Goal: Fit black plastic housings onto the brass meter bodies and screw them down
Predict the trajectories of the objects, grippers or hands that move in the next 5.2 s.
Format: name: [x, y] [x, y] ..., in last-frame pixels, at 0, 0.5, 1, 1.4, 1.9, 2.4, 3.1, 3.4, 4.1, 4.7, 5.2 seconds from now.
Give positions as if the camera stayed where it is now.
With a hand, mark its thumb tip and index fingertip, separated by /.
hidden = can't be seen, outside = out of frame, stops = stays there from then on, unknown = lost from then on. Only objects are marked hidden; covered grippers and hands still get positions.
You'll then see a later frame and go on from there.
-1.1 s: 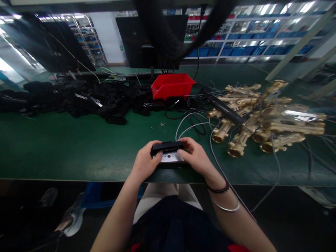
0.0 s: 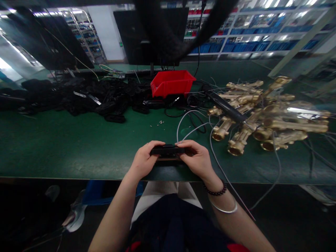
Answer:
black plastic housing: [167, 150] [167, 153] [168, 155] [169, 155] [171, 156] [171, 156] [171, 156] [171, 156] [165, 156] [169, 155] [168, 155]
black electric screwdriver: [227, 109] [227, 109] [227, 109] [227, 109] [227, 109] [227, 109] [227, 109] [227, 109] [227, 109] [234, 98] [237, 92]
left hand: [155, 154]/[164, 145] [152, 157]/[163, 146] [156, 148]/[162, 146] [171, 160]/[169, 147] [173, 162]/[169, 149] [175, 162]/[170, 149] [174, 163]/[170, 149] [174, 162]/[170, 150] [167, 159]/[164, 152] [166, 159]/[165, 151] [169, 160]/[165, 151]
right hand: [177, 152]/[177, 149] [179, 160]/[181, 161] [179, 161]/[178, 162] [183, 161]/[178, 161] [159, 125]/[156, 124] [169, 147]/[170, 150] [163, 132]/[162, 132] [157, 128]/[158, 130] [165, 145]/[162, 147] [225, 94]/[220, 98] [193, 121]/[198, 92]

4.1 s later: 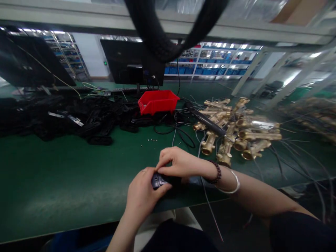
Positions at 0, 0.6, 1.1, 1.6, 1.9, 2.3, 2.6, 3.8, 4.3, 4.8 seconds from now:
brass meter body with grey wires: [166, 184] [168, 182] [167, 181] [168, 183] [167, 183] [176, 182] [178, 182] hidden hidden hidden
black plastic housing: [161, 180] [164, 177] [164, 177] [164, 179] [163, 179] [172, 179] [173, 180] hidden hidden hidden
black electric screwdriver: [208, 123] [215, 117] hidden hidden hidden [170, 136] [166, 131] [235, 119] [231, 119] [240, 130]
left hand: [163, 184]/[159, 176] [163, 183]/[160, 174] [166, 184]/[160, 174] [168, 185]/[161, 174] stops
right hand: [160, 168]/[157, 171] [207, 113]/[203, 116] [193, 151]/[194, 123] [171, 158]/[178, 145] [170, 153]/[164, 127] [157, 150]/[157, 130] [157, 147]/[159, 132] [215, 110]/[215, 113] [230, 131]/[221, 128] [227, 152]/[222, 154]

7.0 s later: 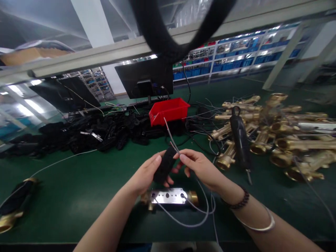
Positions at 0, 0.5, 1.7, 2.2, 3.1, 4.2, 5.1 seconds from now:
brass meter body with grey wires: [169, 197] [169, 197] [169, 197] [169, 197] [169, 197] [169, 197] [154, 196]
black plastic housing: [165, 165] [151, 153] [155, 158] [160, 163] [166, 165] [183, 169] [196, 177]
left hand: [163, 154]/[170, 152] [151, 153]/[155, 151] [155, 156]/[160, 150] [160, 160]/[168, 157] [168, 170]/[172, 158] [177, 169]/[177, 151] [189, 193]/[193, 197]
right hand: [178, 155]/[174, 159] [188, 153]/[182, 151] [188, 153]/[185, 155] [187, 154]/[186, 158] [182, 160]/[176, 159] [183, 179]/[175, 164] [199, 192]/[192, 172]

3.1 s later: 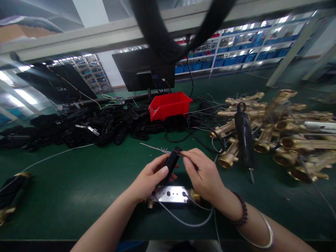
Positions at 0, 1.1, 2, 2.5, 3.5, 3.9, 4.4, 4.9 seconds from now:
brass meter body with grey wires: [171, 195] [171, 195] [153, 194] [181, 198] [170, 192] [170, 193] [169, 194] [169, 200]
black plastic housing: [170, 165] [178, 164] [195, 166] [182, 175] [169, 181] [169, 183] [168, 186] [168, 189]
left hand: [170, 168]/[173, 155] [180, 168]/[179, 148] [191, 192]/[194, 196] [174, 190]/[179, 190] [157, 188]/[161, 176] [154, 189]/[161, 180] [153, 188]/[160, 183] [153, 192]/[163, 186]
right hand: [185, 159]/[178, 157] [186, 178]/[176, 162] [203, 193]/[195, 171] [191, 200]/[189, 179] [183, 183]/[177, 186] [184, 190]/[174, 183] [183, 192]/[175, 181] [182, 203]/[178, 197]

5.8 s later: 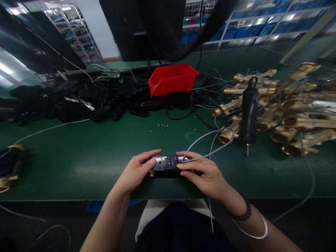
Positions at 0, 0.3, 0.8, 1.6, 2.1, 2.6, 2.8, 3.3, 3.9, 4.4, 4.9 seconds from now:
black plastic housing: [167, 164] [169, 164] [170, 161] [170, 157] [169, 162] [169, 163] [167, 163] [167, 167] [168, 167] [171, 162] [169, 158]
left hand: [155, 159]/[161, 151] [158, 157]/[164, 153] [161, 171]/[162, 152] [156, 162]/[161, 151] [154, 165]/[162, 162] [155, 166]/[163, 160] [155, 166]/[160, 155] [150, 159]/[159, 153] [157, 160]/[163, 156] [157, 168]/[161, 156] [155, 163]/[159, 152]
right hand: [182, 171]/[176, 168] [182, 172]/[176, 169] [181, 162]/[177, 156] [183, 162]/[176, 155] [185, 164]/[176, 162] [181, 174]/[180, 167] [180, 174]/[179, 170] [182, 175]/[176, 175] [182, 175]/[177, 172] [182, 163]/[176, 157] [182, 163]/[175, 153]

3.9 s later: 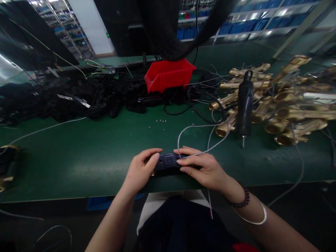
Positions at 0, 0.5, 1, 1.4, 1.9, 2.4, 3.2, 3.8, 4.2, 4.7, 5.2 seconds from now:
brass meter body with grey wires: [167, 171] [170, 167] [169, 163] [171, 162] [170, 160] [170, 161] [171, 167] [169, 171] [168, 172] [168, 165] [170, 162]
black plastic housing: [168, 161] [170, 156] [168, 152] [170, 149] [169, 150] [169, 151] [168, 157] [168, 162] [169, 162] [167, 154] [167, 150]
left hand: [157, 155]/[162, 151] [156, 162]/[160, 151] [155, 158]/[159, 147] [155, 157]/[160, 146] [156, 159]/[161, 150] [154, 157]/[160, 147] [155, 160]/[162, 150] [157, 157]/[162, 150] [157, 157]/[163, 151] [158, 162]/[159, 149] [155, 156]/[159, 145]
right hand: [182, 167]/[176, 165] [182, 156]/[175, 151] [181, 156]/[174, 148] [182, 155]/[173, 146] [182, 154]/[172, 148] [181, 155]/[171, 147] [180, 169]/[175, 154] [182, 169]/[173, 161] [183, 167]/[173, 162] [181, 154]/[175, 149] [179, 152]/[173, 146]

